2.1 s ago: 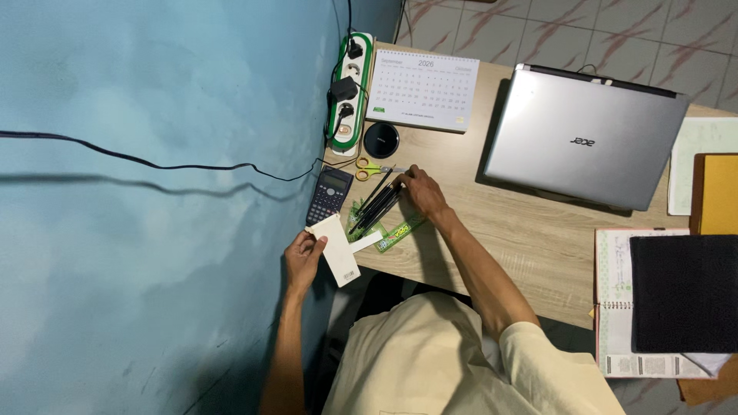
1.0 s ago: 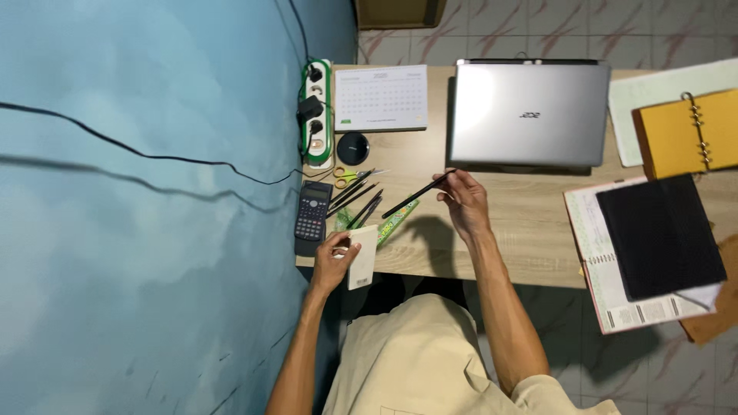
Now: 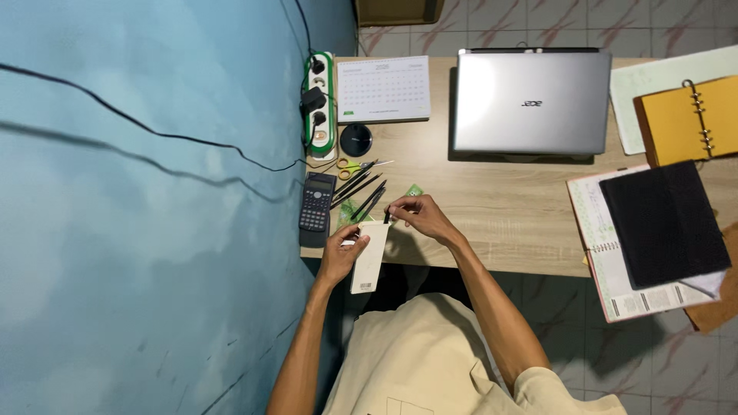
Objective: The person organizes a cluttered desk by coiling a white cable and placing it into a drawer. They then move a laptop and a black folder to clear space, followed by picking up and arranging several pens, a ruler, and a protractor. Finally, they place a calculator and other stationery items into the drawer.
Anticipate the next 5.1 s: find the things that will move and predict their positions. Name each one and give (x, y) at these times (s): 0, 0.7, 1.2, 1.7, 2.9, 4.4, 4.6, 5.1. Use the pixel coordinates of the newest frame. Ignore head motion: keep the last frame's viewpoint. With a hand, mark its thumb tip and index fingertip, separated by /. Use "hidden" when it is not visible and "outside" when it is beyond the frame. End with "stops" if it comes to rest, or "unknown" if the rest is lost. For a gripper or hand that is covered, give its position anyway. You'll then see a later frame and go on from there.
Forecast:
white cardboard pen box: (369, 257) (341, 262) (331, 256) (332, 256) (358, 256) (336, 254) stops
slim black pencil: (352, 187) (352, 187) (352, 187) (349, 178) (386, 208) hidden hidden hidden
black ballpoint pen: (368, 201) (368, 201) (368, 201) (368, 201) (368, 201) (368, 201) (370, 203) (371, 185)
left hand: (367, 239)/(366, 229) (334, 246)/(332, 236) (324, 241)/(321, 231) (324, 242)/(321, 233) (357, 241)/(354, 227) (331, 242)/(327, 231) stops
right hand: (391, 211)/(388, 214) (390, 185)/(387, 171) (372, 179)/(370, 169) (374, 173)/(368, 173) (401, 192)/(400, 194) (402, 190)/(389, 180) (391, 186)/(383, 188) (397, 186)/(397, 183)

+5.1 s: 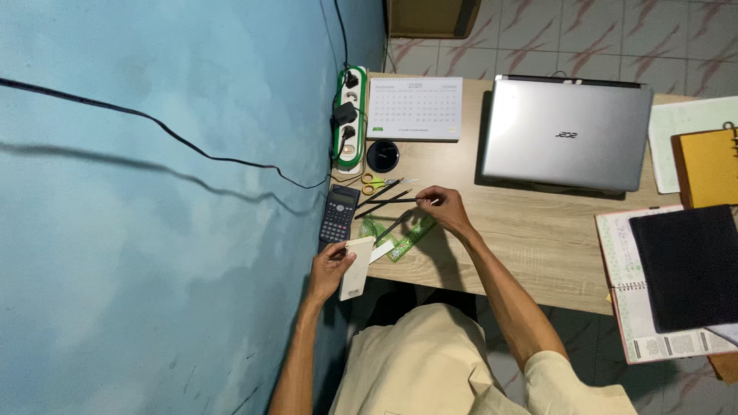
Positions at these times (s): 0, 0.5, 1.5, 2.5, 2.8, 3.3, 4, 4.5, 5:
white cardboard pen box: (356, 269) (374, 262) (375, 266) (364, 264) (369, 264) stops
black ballpoint pen: (394, 201) (430, 212) (385, 232) hidden hidden hidden hidden hidden hidden
gray ballpoint pen: (395, 225) (395, 225) hidden (390, 221) (413, 206) (400, 225) (370, 241) hidden hidden
left hand: (354, 256)/(349, 243) (371, 249)/(369, 236) (374, 254)/(373, 241) (361, 253)/(357, 240) (367, 252)/(364, 237) (375, 255)/(375, 241) (374, 254)/(373, 242) (372, 253)/(371, 239) (370, 253)/(368, 234)
right hand: (420, 203)/(419, 200) (461, 199)/(455, 194) (387, 229)/(382, 223) (411, 221)/(408, 215) (442, 197)/(440, 187) (413, 215)/(408, 203) (374, 241)/(370, 237) (389, 247)/(374, 243) (380, 248)/(378, 242)

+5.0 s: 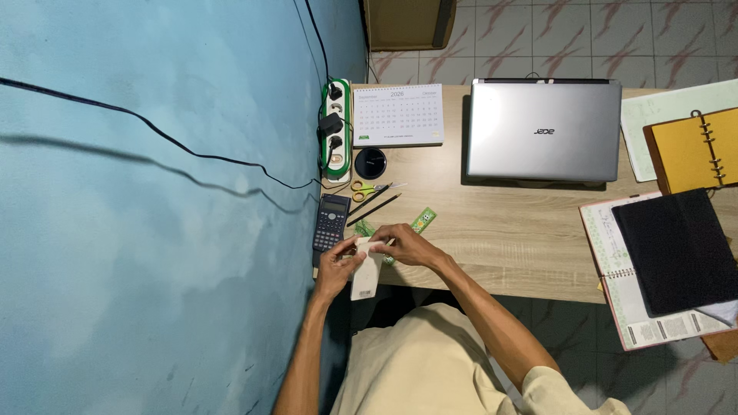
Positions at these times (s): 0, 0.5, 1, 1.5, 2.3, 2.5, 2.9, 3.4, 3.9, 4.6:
white cardboard pen box: (367, 270) (354, 266) (344, 266) (353, 263) (372, 276) (372, 280) (372, 279) (355, 274) (344, 271) (357, 268)
black pencil with pale tip: (374, 210) (374, 210) (372, 214) (395, 201) (375, 241) (374, 246) hidden hidden hidden hidden
dark pen with teal band: (370, 199) (370, 199) (370, 199) (370, 199) (370, 199) (370, 199) (370, 199) (370, 199) (366, 204) (391, 216)
left hand: (363, 258)/(360, 239) (354, 265)/(335, 232) (344, 264)/(333, 238) (351, 262)/(342, 240) (373, 270)/(365, 243) (374, 274)/(365, 244) (373, 272)/(366, 244) (353, 270)/(346, 246) (341, 268)/(331, 245) (355, 264)/(348, 242)
right hand: (372, 251)/(370, 246) (399, 209)/(392, 202) (401, 208)/(396, 205) (431, 188)/(428, 183) (377, 236)/(373, 233) (376, 239)/(372, 236) (374, 245)/(373, 241) (401, 216)/(395, 206) (393, 195)/(386, 190) (411, 198)/(413, 196)

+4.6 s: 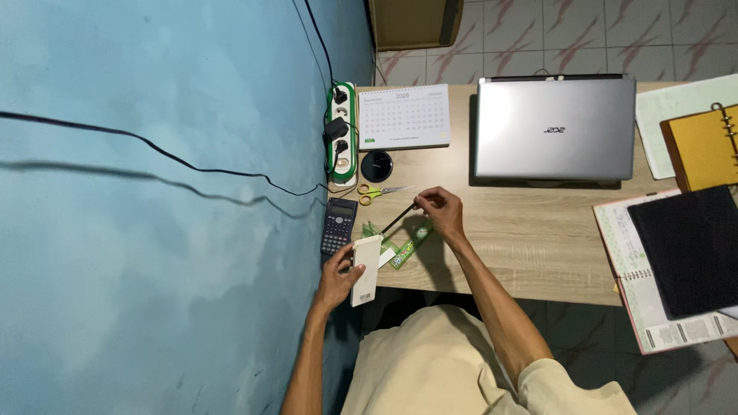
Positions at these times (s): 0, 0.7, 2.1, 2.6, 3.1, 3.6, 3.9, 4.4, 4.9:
white cardboard pen box: (366, 271) (379, 284) (421, 270) (449, 255) (462, 245) (468, 239) (469, 219) (445, 212) (432, 198)
dark pen with teal band: (399, 218) (385, 237) hidden hidden hidden hidden hidden hidden hidden
left hand: (364, 267)/(356, 245) (378, 274)/(372, 248) (409, 247)/(409, 228) (438, 230)/(430, 206) (451, 222)/(442, 196) (443, 213)/(442, 197) (428, 198)/(422, 183) (414, 195)/(403, 181) (398, 208)/(387, 193)
right hand: (418, 199)/(420, 197) (388, 227)/(392, 203) (434, 222)/(429, 214) (460, 207)/(452, 210) (465, 205)/(463, 204) (472, 212)/(461, 195) (470, 241)/(447, 239) (470, 231)/(460, 223) (464, 198)/(463, 192)

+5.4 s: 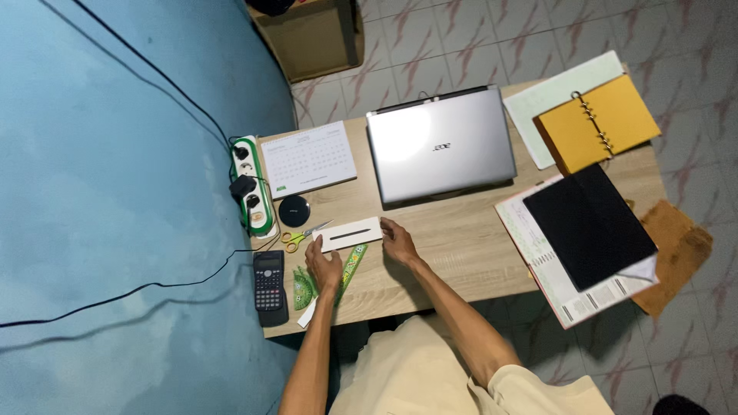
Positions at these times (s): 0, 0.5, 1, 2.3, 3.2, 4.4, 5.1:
white desk drawer: hidden hidden hidden (405, 344) (406, 368) (397, 363) (397, 363)
black folder: (589, 227) (589, 227) (589, 227) (589, 227) (589, 227) (560, 238) (564, 248)
left hand: (334, 252)/(319, 236) (370, 286)/(374, 278) (412, 325)/(411, 316) (407, 340)/(410, 337) (415, 385)/(417, 389) (535, 279)/(509, 264) (530, 286)/(512, 273)
right hand: (385, 235)/(382, 218) (438, 284)/(430, 288) (481, 299)/(449, 296) (472, 344)/(463, 335) (474, 377)/(463, 363) (584, 253)/(608, 234) (584, 255)/(592, 262)

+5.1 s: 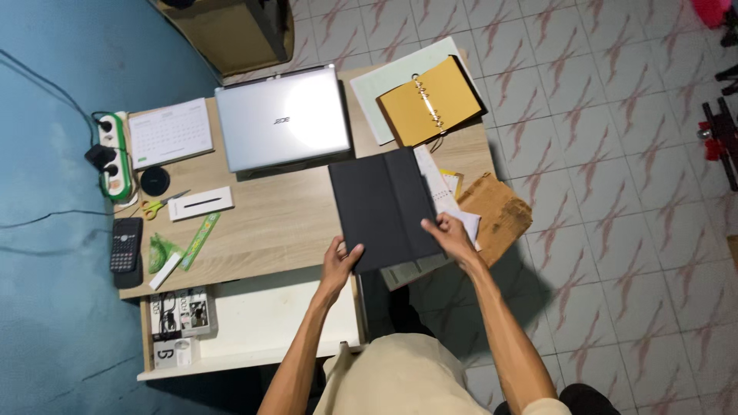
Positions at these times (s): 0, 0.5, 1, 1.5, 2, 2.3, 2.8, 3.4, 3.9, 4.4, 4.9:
black folder: (385, 210) (284, 327) (303, 311) (321, 295) (317, 297) (319, 298) (322, 307) stops
dark scientific calculator: (126, 244) (126, 244) (126, 244) (126, 244) (126, 244) (126, 244) (126, 244) (126, 244) (115, 233) (120, 241) (113, 246)
left hand: (361, 247)/(353, 237) (260, 355)/(259, 348) (280, 329)/(280, 321) (307, 313)/(300, 300) (311, 316)/(301, 304) (304, 324)/(295, 308) (229, 298)/(225, 289) (170, 277)/(143, 269) (164, 258)/(138, 243) (168, 260)/(145, 244) (160, 272)/(131, 253)
right hand: (424, 224)/(434, 232) (334, 342)/(350, 341) (345, 323)/(356, 326) (359, 313)/(369, 307) (348, 321)/(353, 311) (333, 325)/(337, 313) (284, 303)/(286, 290) (265, 280)/(268, 266) (246, 281)/(250, 273) (233, 284)/(237, 275) (191, 280)/(198, 273)

